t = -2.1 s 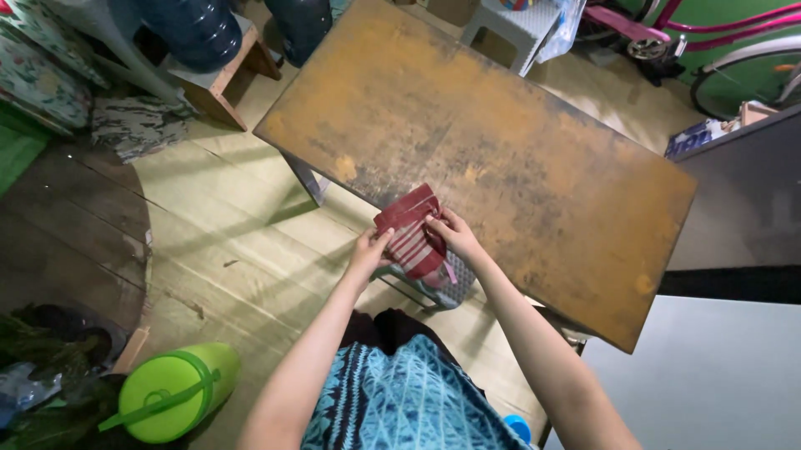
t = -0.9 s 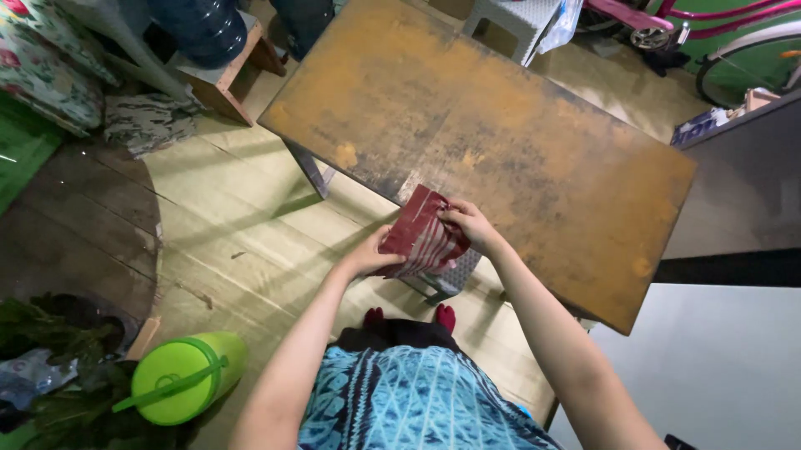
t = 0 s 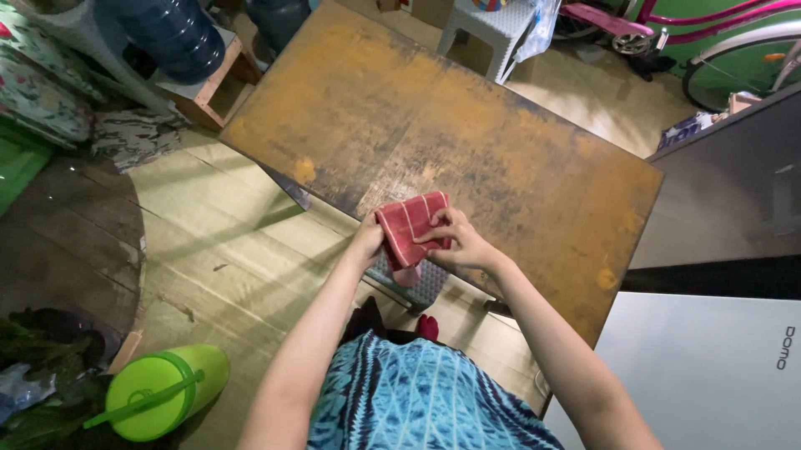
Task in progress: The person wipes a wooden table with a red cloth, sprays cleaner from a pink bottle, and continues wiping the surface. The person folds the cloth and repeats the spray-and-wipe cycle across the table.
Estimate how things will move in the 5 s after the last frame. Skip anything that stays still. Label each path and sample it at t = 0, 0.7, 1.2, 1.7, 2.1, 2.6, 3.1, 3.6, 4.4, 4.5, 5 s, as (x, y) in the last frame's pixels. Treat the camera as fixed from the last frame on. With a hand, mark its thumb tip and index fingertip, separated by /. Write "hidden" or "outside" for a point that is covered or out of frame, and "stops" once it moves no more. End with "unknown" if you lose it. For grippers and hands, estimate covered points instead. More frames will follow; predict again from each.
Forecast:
red checked cloth: (412, 229) (418, 229) (464, 246) (473, 241) stops
pink spray bottle: (405, 276) (405, 276) (405, 276) (405, 276) (404, 271) (404, 277) (412, 275) (474, 278) (548, 313) (556, 323) (616, 367)
left hand: (403, 218)/(403, 206) (362, 217)/(367, 210) (399, 262)/(403, 260) (382, 283)/(386, 279) (381, 274)/(387, 261) (391, 294)/(392, 273) (415, 305)/(400, 259) (472, 312)/(465, 264) (511, 304)/(511, 281) (500, 290)/(499, 269) (518, 293)/(512, 271)
right hand: (430, 256)/(419, 241) (439, 223)/(440, 212) (479, 253)/(496, 232) (418, 300)/(415, 290) (409, 287)/(420, 276) (396, 279)/(397, 265) (414, 270)/(418, 264) (478, 267)/(507, 248) (572, 288)/(573, 272) (578, 297)/(579, 283) (619, 320)/(618, 322)

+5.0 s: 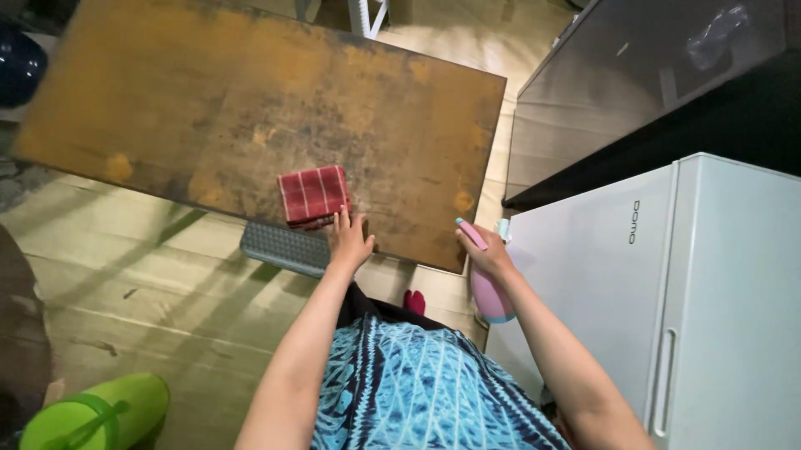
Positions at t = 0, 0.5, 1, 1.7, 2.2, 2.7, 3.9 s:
pink spray bottle: (488, 281) (512, 306) (513, 305) (508, 305) (512, 286) (514, 251) (499, 195)
left hand: (371, 237)/(362, 216) (416, 252)/(412, 234) (410, 254)/(409, 240) (408, 252)/(408, 237) (407, 251)/(407, 236) (403, 246)/(402, 233) (402, 236)/(402, 229)
right hand: (454, 235)/(460, 237) (476, 271)/(482, 272) (478, 268)/(482, 271) (476, 270)/(476, 272) (486, 245)/(490, 250) (498, 201)/(498, 210) (494, 138)/(490, 143)

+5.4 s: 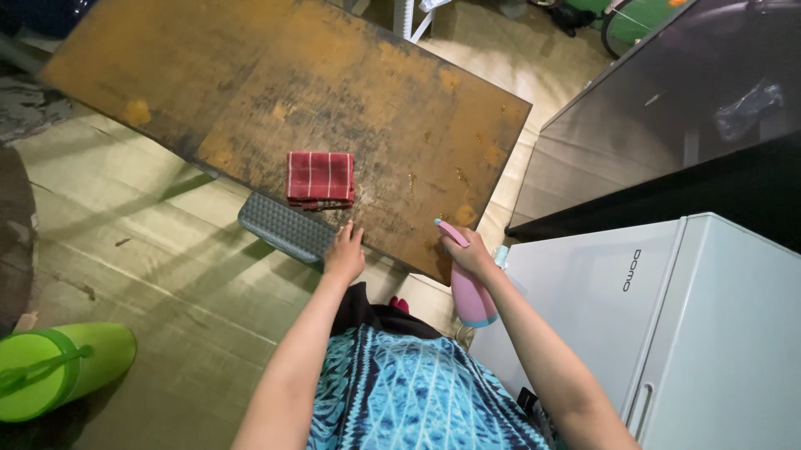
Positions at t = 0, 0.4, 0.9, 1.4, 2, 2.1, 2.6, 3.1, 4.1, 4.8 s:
red checked cloth: (320, 179) (320, 179) (320, 179) (320, 179) (320, 179) (320, 179) (311, 180) (327, 183) (451, 218) (450, 271)
pink spray bottle: (468, 284) (464, 298) (403, 225) (270, 166) (227, 142) (227, 141) (233, 147) (233, 127) stops
left hand: (360, 251)/(360, 230) (359, 251)/(359, 231) (389, 272)/(373, 212) (291, 191)/(249, 156) (243, 168)/(212, 130) (242, 167)/(211, 129) (238, 165)/(203, 134) (260, 216)/(230, 190) (352, 244)/(352, 213) (351, 243)/(353, 215)
right hand: (441, 239)/(440, 238) (430, 259)/(431, 264) (378, 177)/(378, 176) (230, 151)/(236, 113) (188, 133)/(199, 121) (188, 134)/(199, 122) (273, 185)/(263, 145) (318, 200)/(302, 168) (448, 237)/(431, 206) (448, 290)/(431, 269)

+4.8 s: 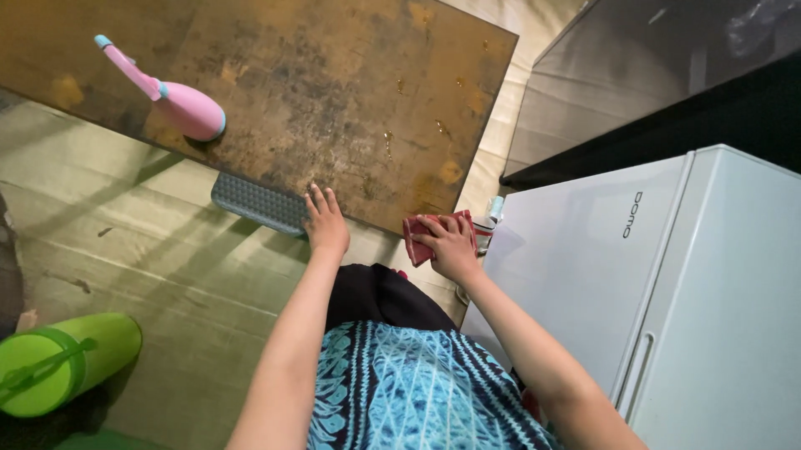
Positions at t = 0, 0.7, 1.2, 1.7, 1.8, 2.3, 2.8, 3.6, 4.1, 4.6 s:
red checked cloth: (438, 236) (446, 227) (457, 178) (459, 153) (456, 160) (429, 211) (417, 228) (456, 158) (467, 118) (476, 87)
left hand: (330, 221)/(327, 191) (332, 222)/(328, 190) (333, 228)/(330, 193) (327, 228)/(328, 192) (325, 227)/(328, 191) (313, 225)/(320, 193) (315, 225)/(319, 193) (347, 158)/(337, 134) (346, 124)/(327, 104) (346, 122)/(318, 103)
right hand: (436, 258)/(416, 238) (443, 247)/(423, 221) (454, 197)/(437, 170) (454, 171)/(439, 144) (451, 179)/(436, 152) (419, 232)/(407, 200) (408, 249)/(392, 218) (455, 172)/(437, 145) (467, 132)/(448, 102) (475, 98)/(458, 69)

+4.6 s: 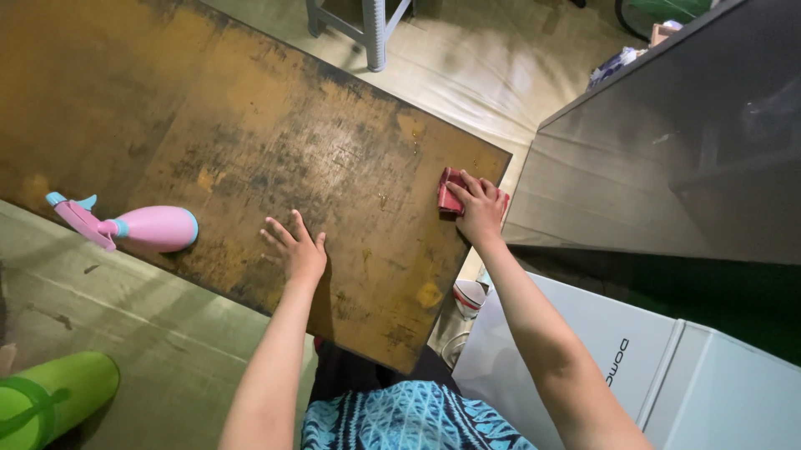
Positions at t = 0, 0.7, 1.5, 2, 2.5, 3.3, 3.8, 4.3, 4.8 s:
red checked cloth: (469, 195) (475, 166) (502, 167) (480, 207) (436, 258) (447, 219) (454, 167) (448, 127) (436, 133)
left hand: (322, 234)/(294, 213) (324, 233)/(296, 211) (325, 231)/(297, 210) (332, 228)/(302, 208) (327, 230)/(297, 209) (335, 226)/(333, 201) (340, 217)/(336, 189) stops
right hand: (466, 217)/(449, 185) (469, 189)/(454, 157) (494, 188)/(483, 158) (471, 228)/(461, 196) (426, 279)/(415, 247) (441, 239)/(424, 210) (449, 192)/(432, 158) (441, 148)/(426, 119) (431, 153)/(412, 131)

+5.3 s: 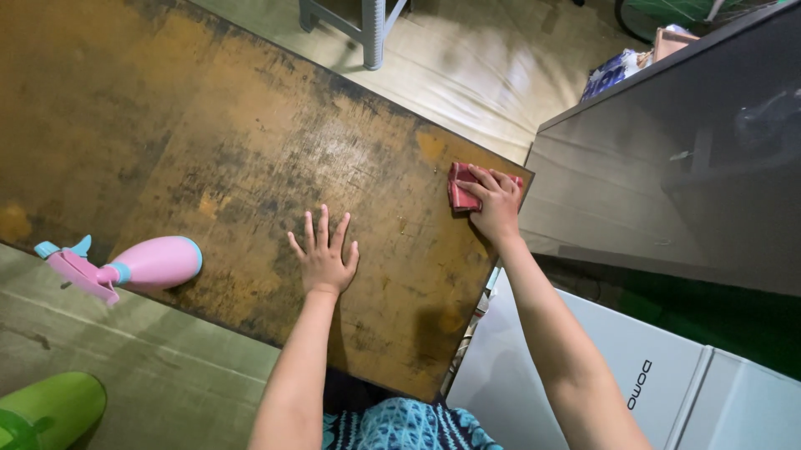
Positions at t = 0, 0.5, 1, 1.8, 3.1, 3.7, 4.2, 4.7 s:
red checked cloth: (482, 189) (457, 169) (446, 149) (431, 227) (443, 171) (447, 150) (428, 222) (395, 291)
left hand: (355, 244)/(350, 215) (357, 245)/(351, 216) (357, 246)/(352, 215) (358, 248)/(353, 219) (356, 248)/(351, 218) (356, 245)/(351, 216) (348, 271)/(339, 241) (314, 322)/(303, 291)
right hand: (479, 211)/(459, 185) (450, 192)/(432, 164) (440, 171)/(421, 144) (427, 250)/(407, 224) (441, 197)/(420, 164) (442, 176)/(426, 145) (422, 245)/(405, 216) (391, 314)/(371, 286)

